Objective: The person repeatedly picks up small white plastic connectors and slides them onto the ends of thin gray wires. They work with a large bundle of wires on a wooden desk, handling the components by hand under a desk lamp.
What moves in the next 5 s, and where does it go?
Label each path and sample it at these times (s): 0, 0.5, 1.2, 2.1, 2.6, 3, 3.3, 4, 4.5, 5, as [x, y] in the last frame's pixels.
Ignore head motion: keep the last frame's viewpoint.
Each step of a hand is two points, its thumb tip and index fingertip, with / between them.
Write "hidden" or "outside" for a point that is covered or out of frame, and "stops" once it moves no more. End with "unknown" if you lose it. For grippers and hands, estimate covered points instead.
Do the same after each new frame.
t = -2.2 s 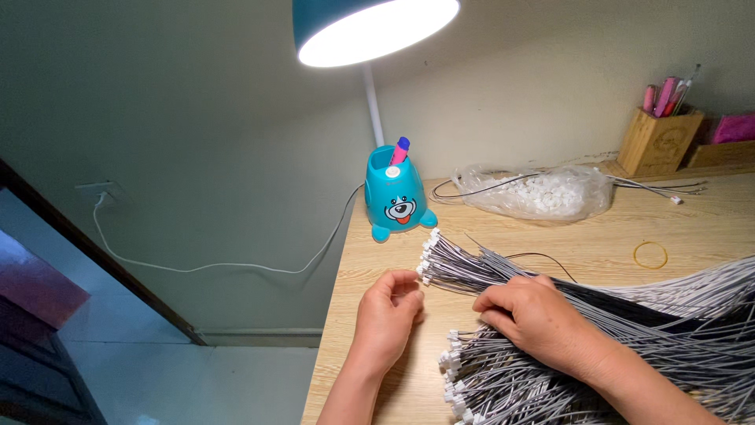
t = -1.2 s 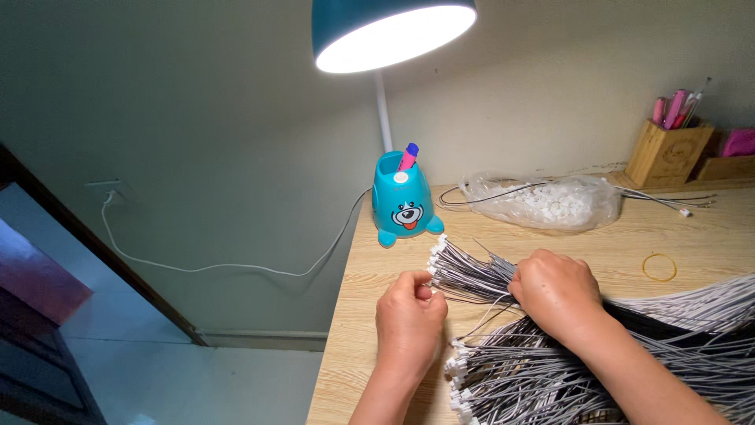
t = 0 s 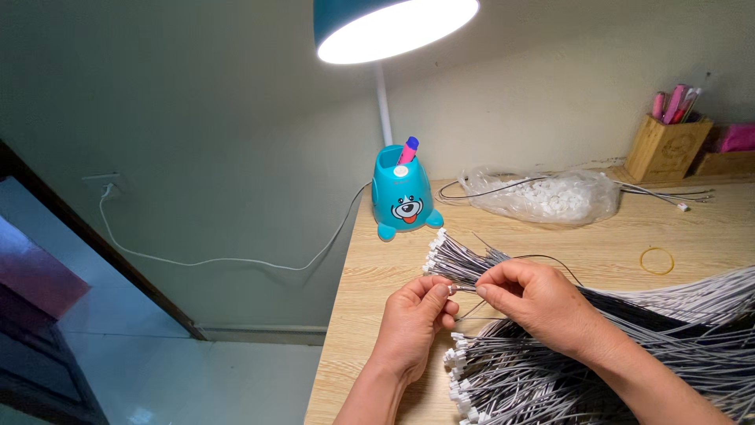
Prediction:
small white connector with attached wires: hidden hidden hidden hidden hidden hidden [434, 274] [470, 306] stops
left hand: [447, 285]/[450, 286] [451, 286]/[452, 287] [459, 292]/[461, 290] [417, 279]/[420, 270] [428, 271]/[421, 263] [429, 271]/[423, 262] [436, 274]/[431, 274] [468, 308]/[468, 303] [462, 302]/[468, 303] [466, 302]/[469, 307]
right hand: [482, 290]/[481, 296] [482, 292]/[484, 301] [481, 296]/[486, 305] [479, 309]/[468, 304] [521, 268]/[518, 267] [512, 277]/[514, 284] [522, 276]/[525, 282] [495, 300]/[494, 304] [495, 303]/[494, 312] [497, 308]/[496, 315]

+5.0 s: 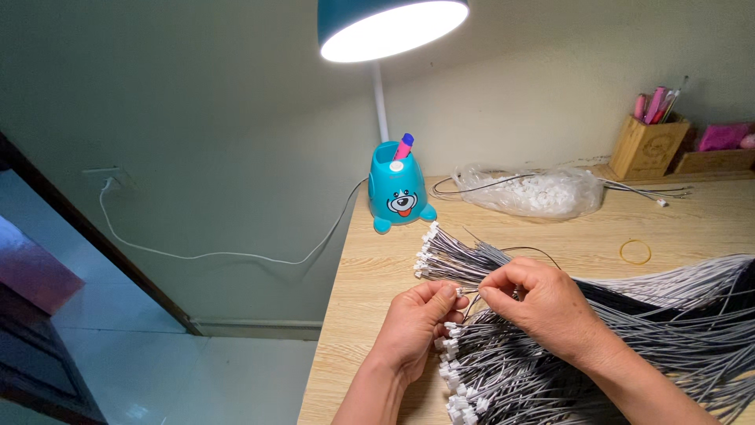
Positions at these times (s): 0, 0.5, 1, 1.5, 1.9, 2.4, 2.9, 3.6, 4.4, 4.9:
small white connector with attached wires: hidden hidden hidden hidden hidden hidden [426, 259] [449, 282] stops
left hand: [456, 286]/[459, 291] [457, 287]/[460, 291] [457, 289]/[462, 291] [461, 293]/[466, 296] [463, 295]/[468, 302] [430, 279]/[434, 272] [428, 266]/[432, 266] [447, 279]/[452, 278] [451, 280]/[454, 287] [452, 281]/[455, 286]
right hand: [485, 292]/[484, 298] [486, 293]/[487, 304] [490, 295]/[489, 305] [481, 297]/[481, 305] [478, 300]/[478, 308] [475, 312]/[471, 317] [506, 264]/[497, 262] [485, 276]/[484, 282] [480, 284]/[482, 296] [479, 287]/[482, 295]

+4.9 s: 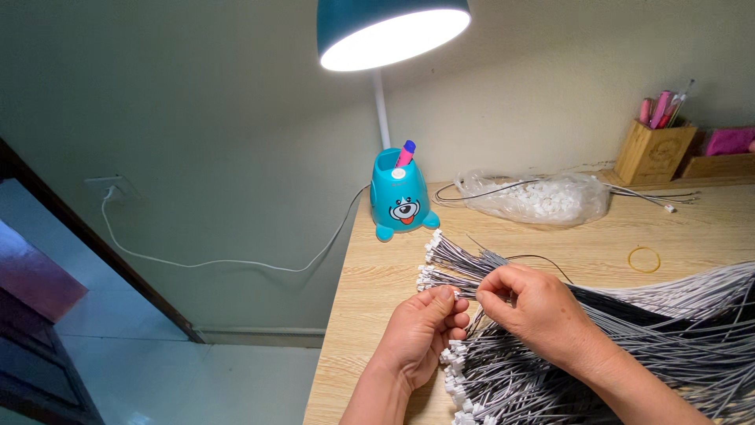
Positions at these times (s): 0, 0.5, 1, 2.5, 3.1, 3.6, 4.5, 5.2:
small white connector with attached wires: [455, 293] [458, 296] [464, 299] [456, 321] stops
small white connector with attached wires: hidden hidden hidden hidden [423, 279] [444, 286] [454, 292] [458, 293]
thin gray wire: hidden hidden hidden hidden [489, 279] [477, 289] stops
left hand: [456, 290]/[459, 296] [456, 290]/[461, 298] [462, 294]/[465, 301] [422, 291]/[416, 293] [427, 288]/[419, 284] [445, 288]/[443, 280] [457, 294]/[454, 284] [458, 296]/[455, 286]
right hand: [484, 297]/[487, 304] [479, 299]/[480, 303] [479, 304]/[480, 312] [511, 265]/[513, 277] [493, 281]/[490, 287] [481, 294]/[479, 300] stops

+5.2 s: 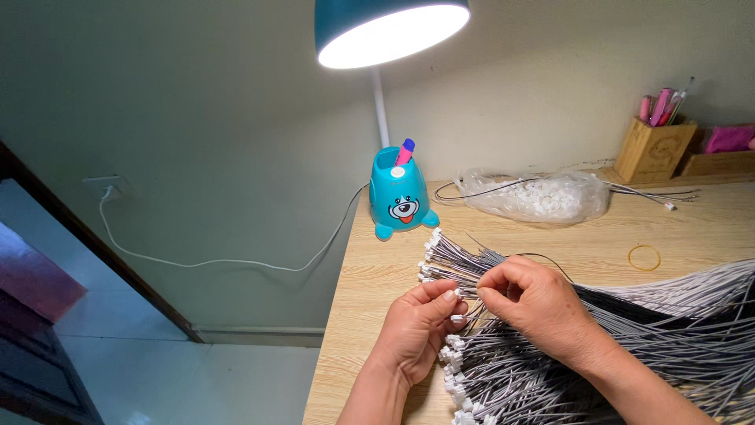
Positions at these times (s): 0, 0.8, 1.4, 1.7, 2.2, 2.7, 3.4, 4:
small white connector with attached wires: [458, 292] [459, 295] [463, 298] [458, 304] [451, 314] stops
small white connector with attached wires: hidden hidden hidden hidden hidden [425, 278] [435, 279] [440, 283]
left hand: [457, 295]/[454, 285] [458, 299]/[457, 289] [462, 301]/[461, 292] [441, 296]/[437, 277] [424, 295]/[422, 288] [429, 285]/[424, 274] [438, 282]/[436, 272] [441, 286]/[444, 276]
right hand: [484, 293]/[484, 299] [484, 299]/[482, 302] [478, 304]/[476, 312] [475, 314]/[478, 327] [517, 261]/[510, 255] [513, 268]/[513, 280] [476, 283]/[479, 291] [475, 289]/[473, 291]

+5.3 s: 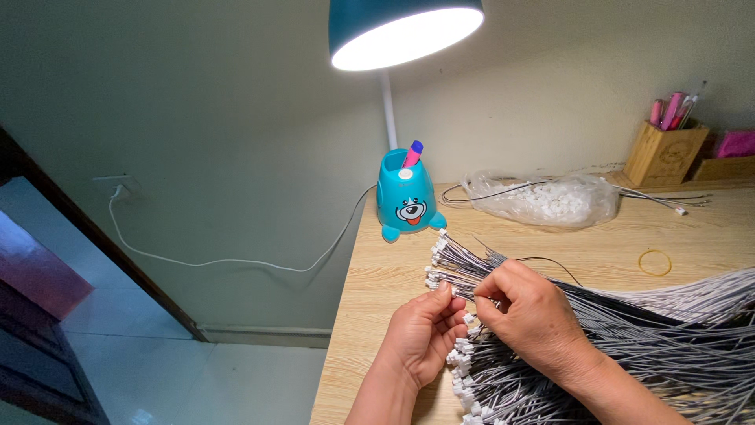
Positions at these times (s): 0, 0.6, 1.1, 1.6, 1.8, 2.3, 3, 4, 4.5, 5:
small white connector with attached wires: [453, 290] [455, 290] [457, 291] [459, 293] [461, 293] [462, 295] [461, 294] [454, 319] stops
left hand: [449, 283]/[454, 293] [451, 281]/[455, 299] [454, 283]/[457, 298] [457, 284]/[460, 300] [456, 285]/[459, 302] [458, 286]/[460, 304] [459, 285]/[461, 301] [435, 297]/[427, 281] [436, 301]/[433, 296] [437, 291]/[434, 291]
right hand: [485, 298]/[487, 304] [482, 302]/[486, 305] [482, 301]/[484, 305] [476, 301]/[478, 307] [476, 303]/[480, 308] [475, 301]/[476, 311] [477, 301]/[476, 311] [491, 300]/[478, 298] [506, 280]/[514, 283] [522, 268]/[522, 281]

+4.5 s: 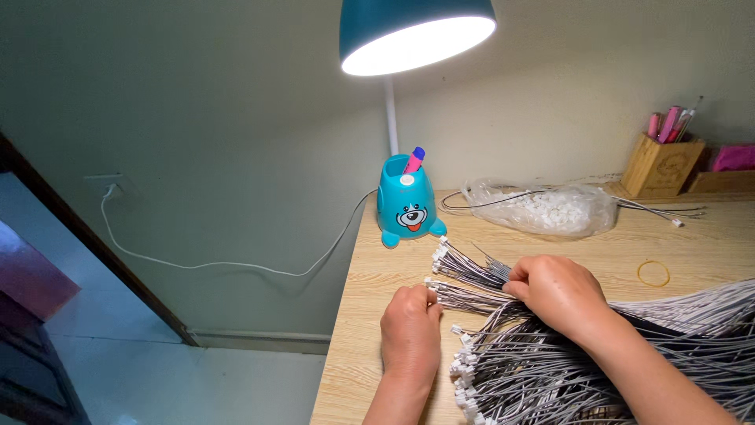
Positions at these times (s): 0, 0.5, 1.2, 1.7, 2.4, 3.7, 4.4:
small white connector with attached wires: hidden [434, 290] [446, 294] [446, 291] [452, 299] [459, 299] [458, 300]
left hand: [437, 308]/[434, 303] [439, 298]/[436, 298] [447, 295]/[444, 295] [448, 293]/[445, 293] [451, 301]/[451, 292] [459, 304]/[458, 290] [459, 303]/[457, 290]
right hand: [508, 287]/[515, 291] [524, 275]/[523, 289] [481, 324]/[477, 326] [490, 312]/[481, 310] [492, 306]/[491, 305] [497, 308]/[495, 312] [496, 313]/[497, 316]

